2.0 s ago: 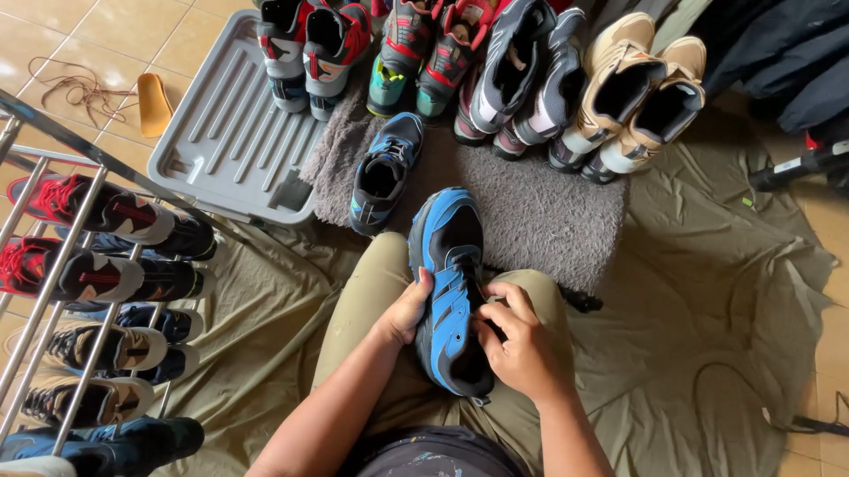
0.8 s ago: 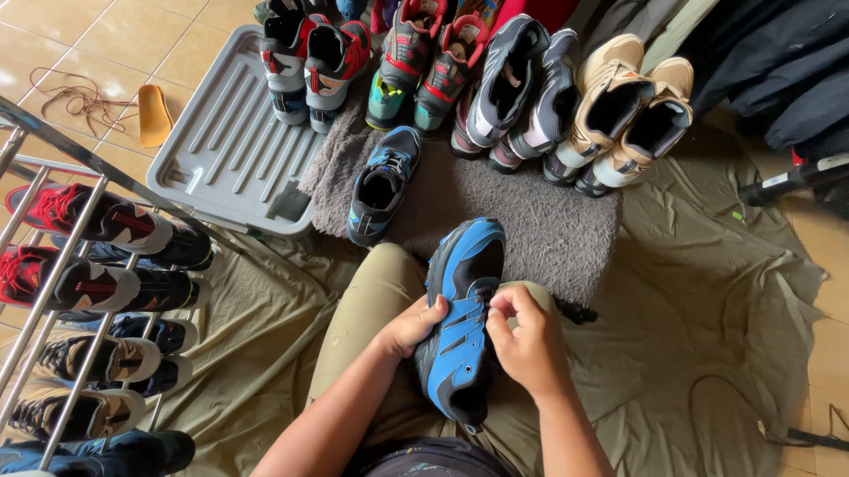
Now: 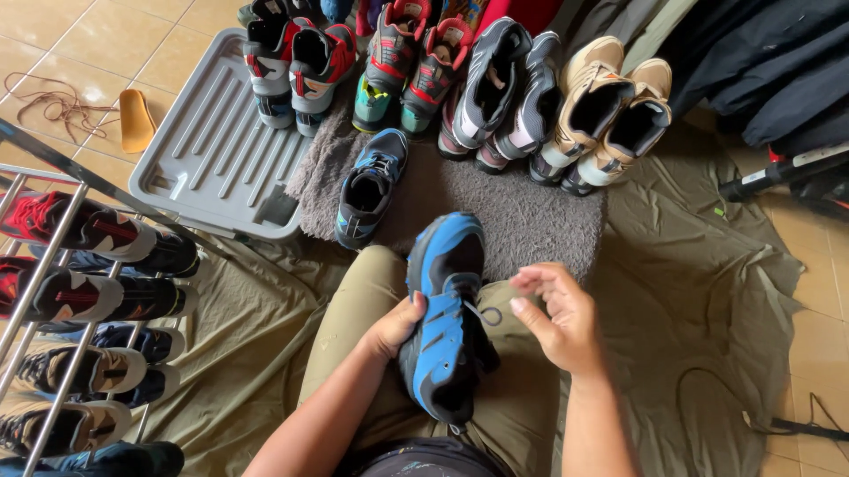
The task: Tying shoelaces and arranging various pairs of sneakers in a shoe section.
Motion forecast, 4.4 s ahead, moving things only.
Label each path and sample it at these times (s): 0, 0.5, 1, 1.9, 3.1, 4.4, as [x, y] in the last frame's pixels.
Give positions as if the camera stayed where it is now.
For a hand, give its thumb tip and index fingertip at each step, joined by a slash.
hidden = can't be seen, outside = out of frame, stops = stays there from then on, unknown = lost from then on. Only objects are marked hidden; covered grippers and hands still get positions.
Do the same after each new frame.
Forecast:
dark grey shoelace: [483, 313] [503, 290] [474, 300] [539, 280] [507, 295] [483, 305]
right hand: [507, 302]/[514, 273] [533, 277]/[533, 277] [477, 304]/[480, 321] [594, 272]/[590, 273] [511, 292]/[507, 306] [495, 306]/[493, 296]

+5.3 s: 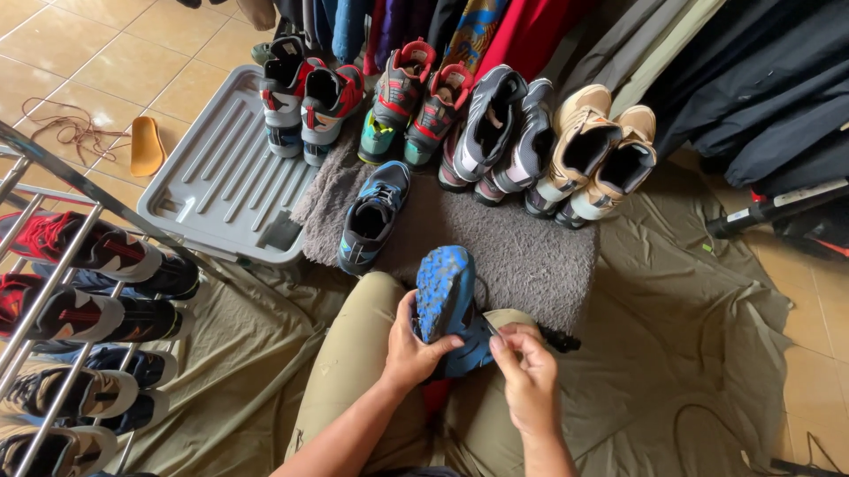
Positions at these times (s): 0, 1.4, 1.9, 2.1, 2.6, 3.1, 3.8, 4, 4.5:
blue and black sneaker: [451, 311] [456, 320] [449, 310] [453, 318] [448, 356] [441, 343] [449, 363] [452, 369] [430, 350]
dark grey shoelace: [490, 322] [491, 336] [585, 342] [529, 322] [477, 327] [494, 328] [483, 335] [484, 341] [457, 304]
left hand: [461, 343]/[417, 292] [461, 350]/[429, 295] [452, 331]/[420, 293] [454, 338]/[433, 294] [430, 328]/[447, 333] [415, 314]/[445, 326] [433, 331]/[449, 336] [437, 339]/[454, 335] [421, 298]/[447, 316]
right hand: [495, 347]/[496, 354] [496, 350]/[496, 351] [660, 363]/[656, 352] [572, 340]/[576, 334] [477, 352]/[478, 328] [533, 355]/[535, 349] [490, 338]/[493, 338] [493, 351]/[499, 352] [468, 313]/[464, 312]

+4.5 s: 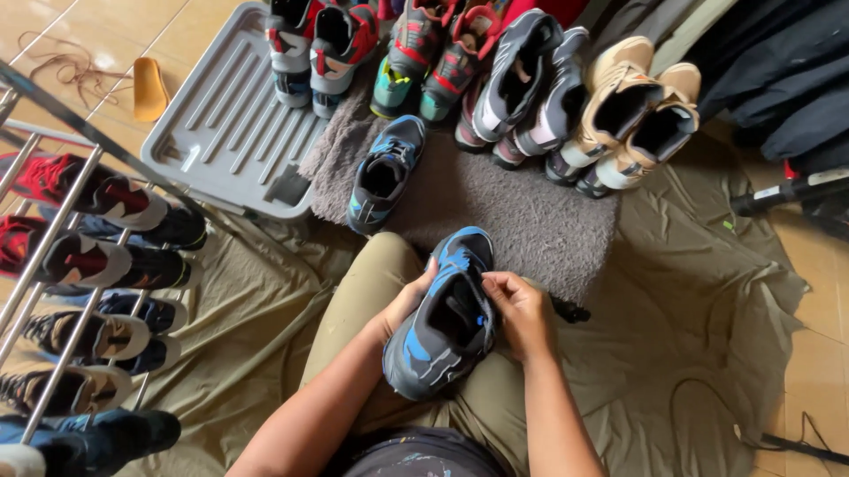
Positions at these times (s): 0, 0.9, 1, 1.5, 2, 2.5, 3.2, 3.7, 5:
blue and black sneaker: [442, 315] [462, 332] [464, 330] [461, 334] [459, 325] stops
dark grey shoelace: [472, 270] [507, 299] [507, 305] [497, 311] [509, 310] [507, 312] [529, 314] [518, 312] [519, 327]
left hand: [435, 263]/[460, 282] [453, 290]/[472, 313] [454, 295]/[471, 307] [462, 317]/[465, 314] [456, 312]/[459, 297] [441, 308]/[453, 291] [435, 306]/[451, 287] [436, 307]/[453, 287] [449, 305]/[464, 305]
right hand: [483, 280]/[479, 278] [534, 301]/[531, 309] [525, 295]/[519, 303] [499, 317]/[506, 328] [542, 315]/[551, 295] [521, 294]/[515, 304] [573, 296]/[583, 289] [553, 295]/[543, 292] [536, 303]/[541, 292]

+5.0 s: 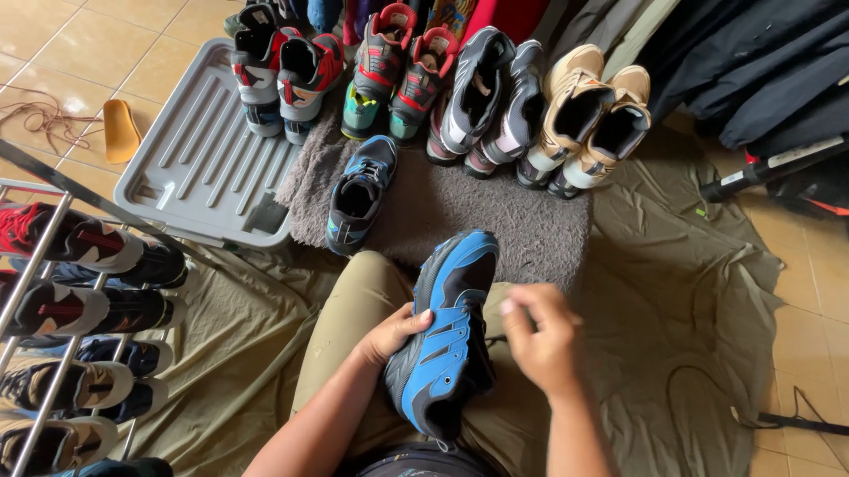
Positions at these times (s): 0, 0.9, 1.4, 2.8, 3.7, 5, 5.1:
blue and black sneaker: [442, 335] [447, 341] [445, 331] [446, 333] [445, 333] [436, 353] [437, 355]
dark grey shoelace: [492, 331] [483, 304] [482, 306] [492, 291] [496, 292] [518, 290] [553, 290]
left hand: [428, 316]/[445, 314] [442, 319]/[452, 318] [437, 314]/[445, 318] [446, 319]/[447, 320] [439, 321]/[446, 319] [441, 312]/[442, 340] [442, 314]/[441, 342]
right hand: [507, 306]/[510, 294] [483, 320]/[489, 324] [479, 324]/[484, 317] [496, 305]/[514, 275] [474, 322]/[480, 299] [578, 266]/[570, 265] [642, 257]/[638, 251]

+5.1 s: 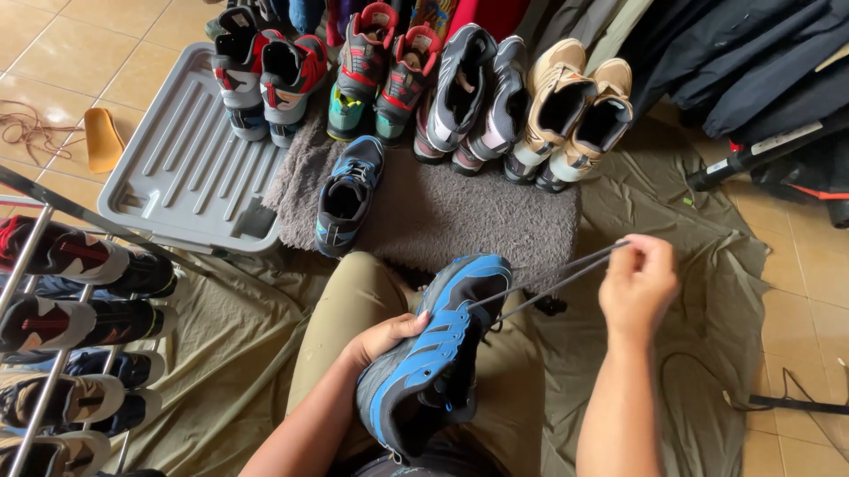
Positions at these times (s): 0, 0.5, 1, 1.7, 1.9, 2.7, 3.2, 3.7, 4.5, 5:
blue and black sneaker: [431, 352] [425, 342] [424, 343] [423, 337] [424, 338] [422, 337] [431, 349] [433, 348] stops
dark grey shoelace: [544, 282] [467, 293] [497, 299] [464, 292] [496, 298] [558, 300] [454, 272] [552, 275] [527, 276] [514, 242]
left hand: [435, 311]/[434, 339] [412, 300]/[433, 318] [409, 298]/[432, 318] [407, 297]/[431, 317] [408, 298]/[431, 316] [405, 304]/[433, 320] [440, 318]/[438, 333] [441, 314]/[441, 331] [441, 310]/[439, 328] [444, 307]/[441, 325]
right hand: [630, 247]/[626, 241] [487, 306]/[478, 298] [554, 288]/[554, 284] [482, 299]/[479, 298] [544, 288]/[541, 288] [632, 307]/[633, 305] [465, 296]/[474, 304] [611, 264]/[595, 264] [568, 278]/[554, 278] [552, 273]/[543, 275]

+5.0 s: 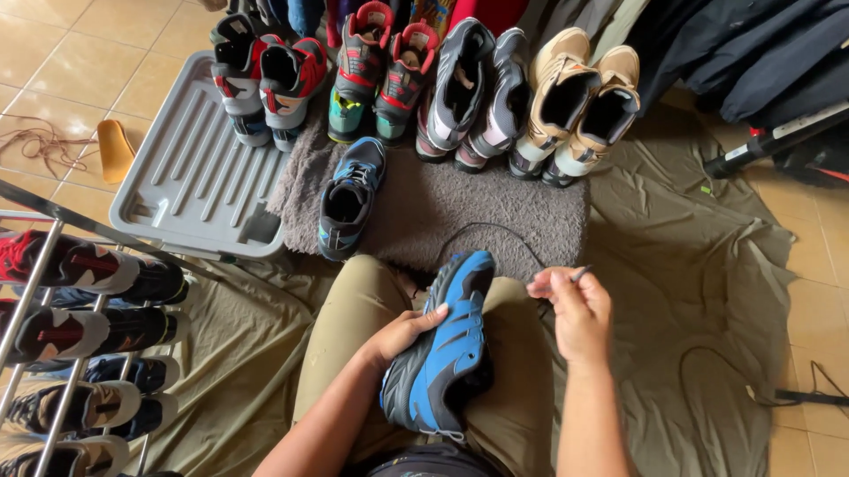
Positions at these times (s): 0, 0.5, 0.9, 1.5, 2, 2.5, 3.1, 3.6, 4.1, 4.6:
blue and black sneaker: [439, 344] [440, 326] [442, 317] [419, 219] [417, 230] stops
dark grey shoelace: [520, 242] [519, 241] [511, 238] [513, 239] [508, 258] [455, 297] [406, 328] [414, 328] [482, 335] [488, 341]
left hand: [450, 309]/[449, 327] [431, 295]/[448, 316] [424, 287]/[445, 305] [442, 315]/[413, 269] [456, 336]/[455, 342] [407, 309]/[428, 313] [332, 277]/[372, 305] [299, 281]/[346, 310] [459, 332]/[475, 324] [449, 341]/[455, 330]
right hand: [559, 273]/[550, 275] [477, 337]/[471, 320] [462, 351]/[470, 317] [453, 233]/[450, 251] [484, 316]/[478, 307] [457, 324]/[452, 311] [421, 362]/[414, 358] [436, 352]/[423, 340] [503, 335]/[492, 321] [539, 353]/[522, 342]

